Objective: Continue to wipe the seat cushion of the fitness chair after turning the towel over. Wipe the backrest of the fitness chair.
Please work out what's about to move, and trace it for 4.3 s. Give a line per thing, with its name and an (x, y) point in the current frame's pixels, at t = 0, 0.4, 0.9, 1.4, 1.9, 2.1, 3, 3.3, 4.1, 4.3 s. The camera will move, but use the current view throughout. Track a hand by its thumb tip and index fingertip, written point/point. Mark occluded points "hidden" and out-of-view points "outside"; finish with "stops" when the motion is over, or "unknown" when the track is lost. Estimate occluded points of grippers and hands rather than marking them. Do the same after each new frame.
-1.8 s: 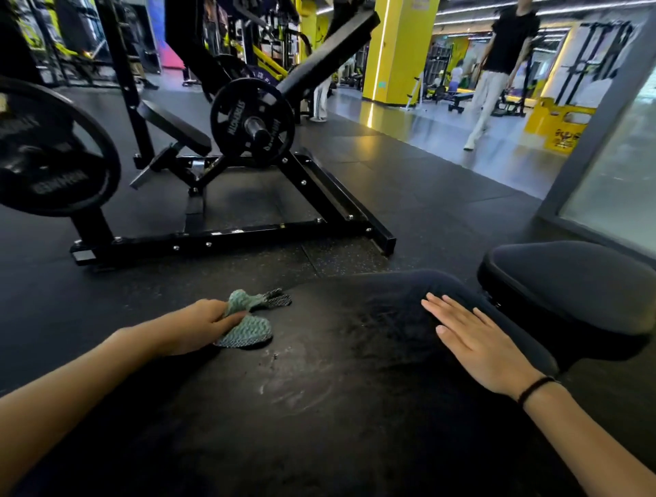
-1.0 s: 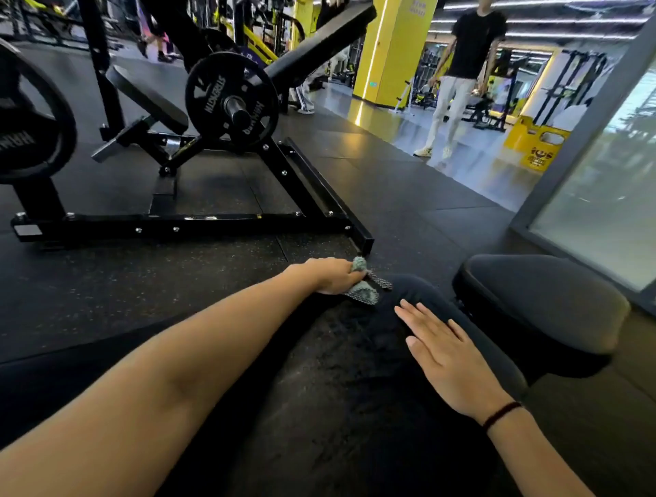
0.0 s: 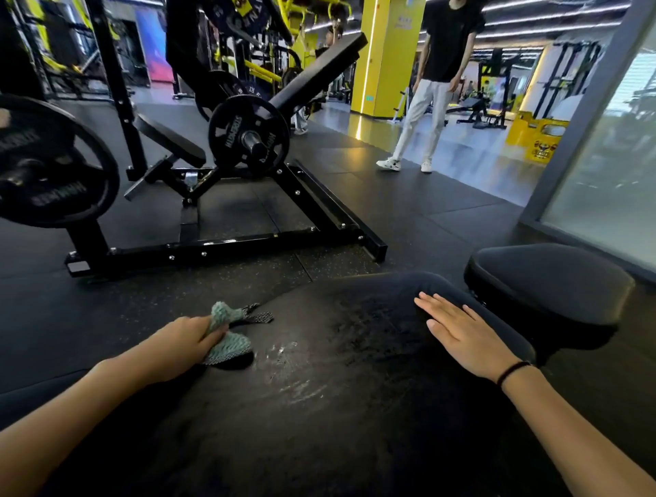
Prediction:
green knitted towel: (228, 336) (166, 343) (266, 331) (288, 277) (292, 303) (313, 251) (296, 245) (289, 242) (262, 357) (331, 360)
left hand: (226, 325)/(212, 340) (167, 323)/(154, 347) (258, 197)/(309, 241) (251, 228)/(281, 213) (289, 283)/(266, 252) (259, 203)/(257, 233) (274, 189)/(282, 172) (297, 282)/(319, 279) (253, 274)/(299, 319) (301, 298)/(312, 328)
right hand: (429, 319)/(416, 297) (407, 313)/(397, 294) (251, 229)/(242, 225) (326, 146)/(350, 189) (336, 196)/(362, 215) (352, 173)/(355, 190) (285, 170)/(277, 139) (312, 137)/(300, 106) (246, 335)/(259, 327) (327, 333)/(326, 329)

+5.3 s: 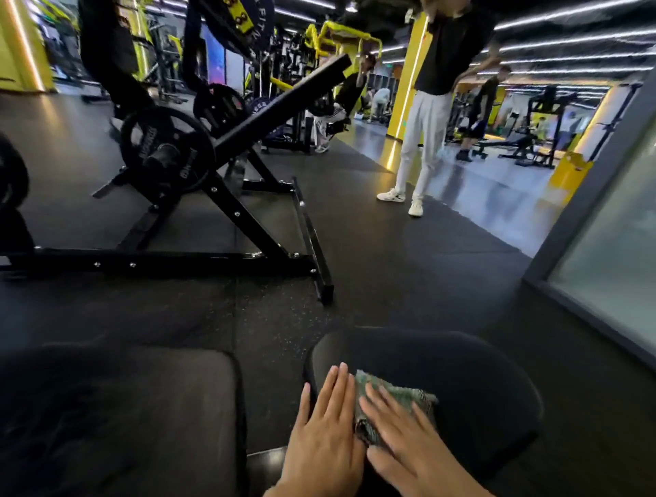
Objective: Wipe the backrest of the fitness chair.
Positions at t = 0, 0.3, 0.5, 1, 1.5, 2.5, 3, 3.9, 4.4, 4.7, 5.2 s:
green knitted towel: (395, 400) (372, 336) (367, 329) (375, 339) (435, 457) (456, 347) (459, 424) (482, 345) (499, 373) (466, 337) (408, 327)
left hand: (359, 456)/(354, 394) (367, 425)/(342, 389) (369, 435)/(344, 388) (371, 428)/(353, 367) (375, 425)/(362, 366) (384, 409)/(387, 362) (381, 413)/(385, 368) (381, 412)/(384, 366) (379, 414)/(379, 364) stops
right hand: (352, 456)/(357, 382) (338, 344)/(335, 312) (330, 344)/(332, 310) (345, 349)/(338, 320) (405, 487)/(382, 432) (427, 345)/(429, 324) (436, 458)/(420, 404) (456, 325)/(453, 317) (475, 377)/(469, 348) (436, 333)/(435, 316) (380, 328)/(379, 306)

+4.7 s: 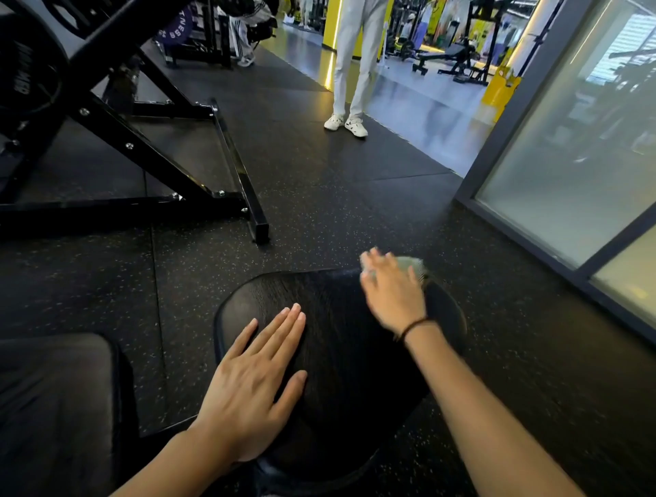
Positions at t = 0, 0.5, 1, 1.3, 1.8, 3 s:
green knitted towel: (398, 268) (337, 266) (365, 285) (352, 321) (407, 281) (367, 260)
right hand: (366, 269)/(366, 250) (304, 272)/(304, 247) (337, 285)/(333, 260) (315, 334)/(311, 295) (403, 265)/(405, 249) (346, 251)/(366, 271)

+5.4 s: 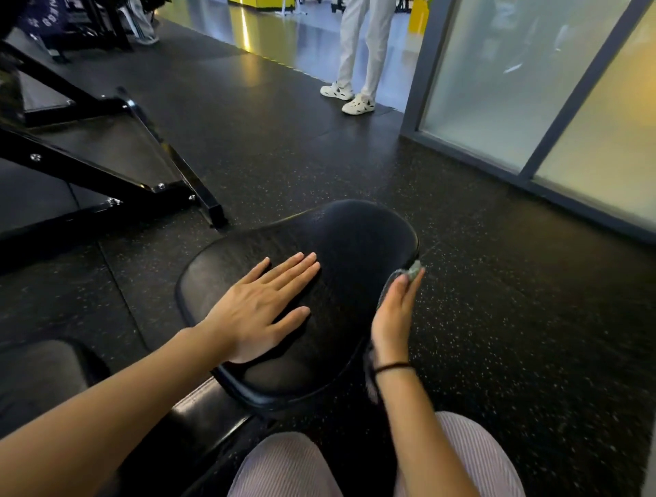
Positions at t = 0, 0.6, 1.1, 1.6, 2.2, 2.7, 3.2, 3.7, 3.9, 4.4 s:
green knitted towel: (398, 282) (351, 326) (352, 338) (287, 382) (108, 377) (173, 298) (203, 365) (176, 279) (170, 261) (216, 370)
left hand: (307, 307)/(319, 259) (304, 306)/(317, 256) (304, 309)/(318, 259) (256, 264)/(302, 283) (121, 376)/(144, 356) (182, 289)/(171, 275) (218, 362)/(192, 339) (180, 278)/(149, 280) (177, 250)/(199, 264) (226, 350)/(188, 340)
right hand: (403, 278)/(424, 268) (352, 339)/(374, 303) (349, 349)/(350, 309) (337, 322)/(281, 315) (261, 295)/(252, 268) (266, 289)/(248, 257) stops

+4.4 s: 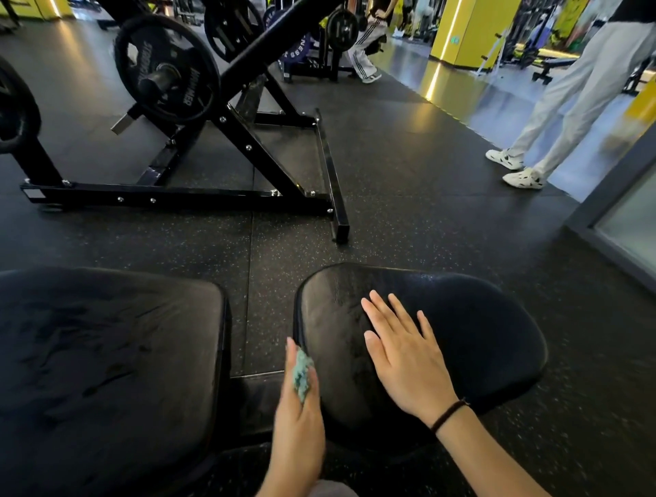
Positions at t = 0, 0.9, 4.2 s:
green knitted towel: (301, 373) (440, 262) (294, 428)
left hand: (316, 362)/(292, 335) (449, 267)/(429, 284) (344, 441)/(336, 431)
right hand: (372, 332)/(364, 292) (361, 346)/(358, 302) (308, 445)/(314, 400)

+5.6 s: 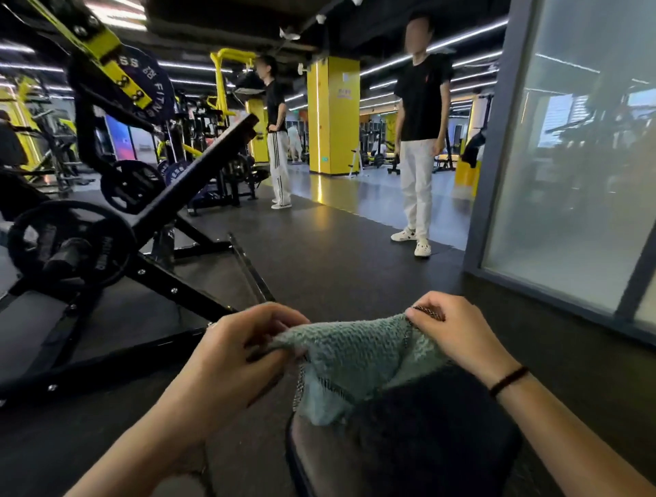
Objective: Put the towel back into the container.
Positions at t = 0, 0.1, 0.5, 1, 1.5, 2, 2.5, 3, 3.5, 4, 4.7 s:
green knitted towel: (359, 361) (348, 356) (315, 218) outside hidden hidden hidden hidden hidden hidden hidden
left hand: (308, 348)/(311, 332) (333, 315)/(318, 312) (319, 160)/(315, 203) outside unknown
right hand: (406, 309)/(411, 315) (397, 314)/(408, 318) (333, 226)/(342, 225) outside unknown

